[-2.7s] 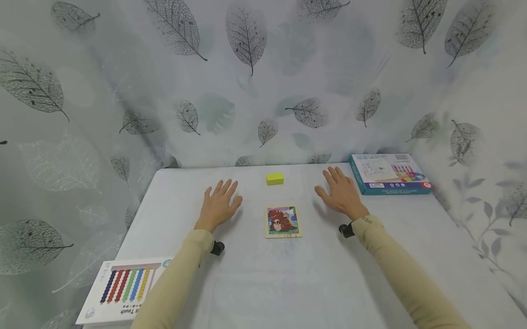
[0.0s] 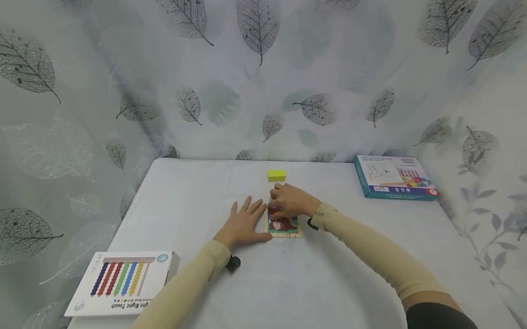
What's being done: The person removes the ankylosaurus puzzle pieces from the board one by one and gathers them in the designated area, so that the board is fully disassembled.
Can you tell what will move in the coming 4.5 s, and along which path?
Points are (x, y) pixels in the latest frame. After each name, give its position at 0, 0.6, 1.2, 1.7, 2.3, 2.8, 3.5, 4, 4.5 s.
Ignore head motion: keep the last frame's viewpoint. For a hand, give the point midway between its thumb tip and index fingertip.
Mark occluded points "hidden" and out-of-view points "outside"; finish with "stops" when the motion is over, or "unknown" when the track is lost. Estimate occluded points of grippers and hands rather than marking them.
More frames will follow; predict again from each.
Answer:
purple and red corner puzzle piece: (273, 212) (273, 212) (274, 212) (274, 212) (274, 208) (277, 208) (294, 200) (313, 207) (307, 210)
right hand: (272, 214) (272, 216) (272, 215) (272, 215) (272, 211) (280, 209) (296, 196) (312, 204) (307, 206)

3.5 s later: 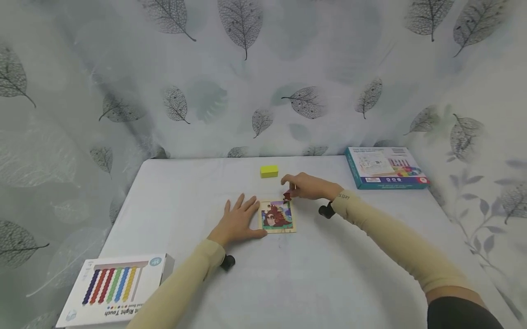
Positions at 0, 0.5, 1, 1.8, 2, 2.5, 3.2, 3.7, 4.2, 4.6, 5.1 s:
purple and red corner puzzle piece: (287, 196) (305, 203) (300, 206) stops
purple and red edge puzzle piece: (277, 207) (277, 207) (277, 207) (277, 207) (277, 207) (277, 207) (275, 206) (275, 206) (275, 205) (274, 204) (284, 198)
right hand: (288, 192) (304, 199) (299, 201) (296, 199) (289, 198) (276, 210) (273, 213) (274, 212) (274, 211) (274, 209) (287, 196)

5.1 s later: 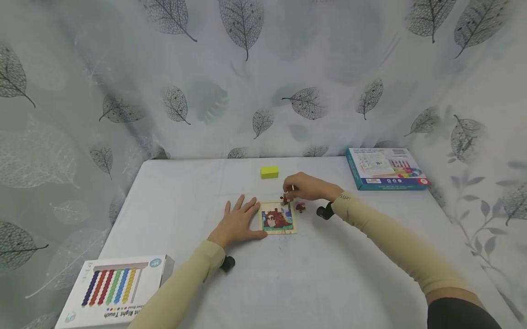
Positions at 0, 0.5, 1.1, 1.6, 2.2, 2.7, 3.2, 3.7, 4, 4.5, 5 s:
purple and red edge puzzle piece: (285, 199) (312, 203) stops
purple and green corner puzzle piece: (287, 208) (287, 208) (287, 208) (287, 208) (287, 208) (287, 208) (285, 208) (285, 208) (285, 207) (286, 206) (294, 201)
right hand: (287, 197) (314, 201) (315, 204) (314, 204) (312, 201) (293, 206) (285, 213) (286, 213) (286, 213) (286, 209) (297, 202)

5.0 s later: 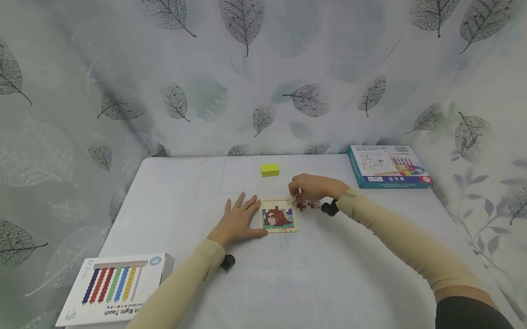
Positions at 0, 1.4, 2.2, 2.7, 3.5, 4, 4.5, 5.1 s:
purple and green corner puzzle piece: (295, 199) (330, 206) stops
right hand: (298, 201) (332, 204) (329, 200) (316, 200) (280, 216) (270, 219) stops

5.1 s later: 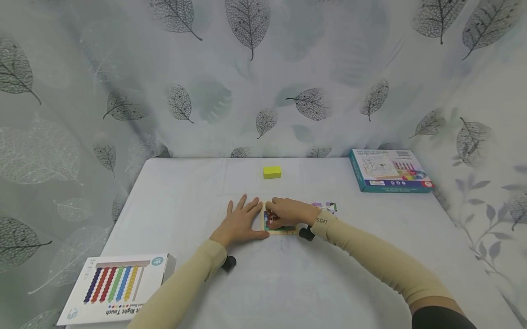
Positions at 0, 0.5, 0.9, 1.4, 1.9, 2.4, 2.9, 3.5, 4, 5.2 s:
dinosaur face puzzle piece: (270, 217) (270, 217) (270, 217) (271, 215) (271, 213) (292, 207) (305, 218) stops
right hand: (271, 221) (271, 220) (271, 221) (272, 220) (272, 213) (290, 209) (305, 212) stops

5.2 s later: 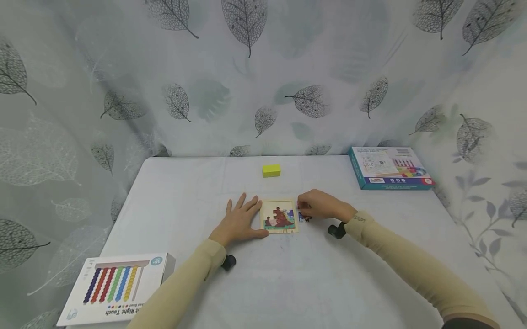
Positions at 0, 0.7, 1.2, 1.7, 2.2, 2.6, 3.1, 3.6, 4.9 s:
red-brown center puzzle piece: (279, 215) (279, 215) (278, 214) (278, 213) (279, 212) (279, 213) (279, 213) (279, 215) (306, 210)
right hand: (302, 213) (281, 214) (280, 218) (279, 218) (279, 217) (279, 216) (280, 217) (280, 223) (302, 215)

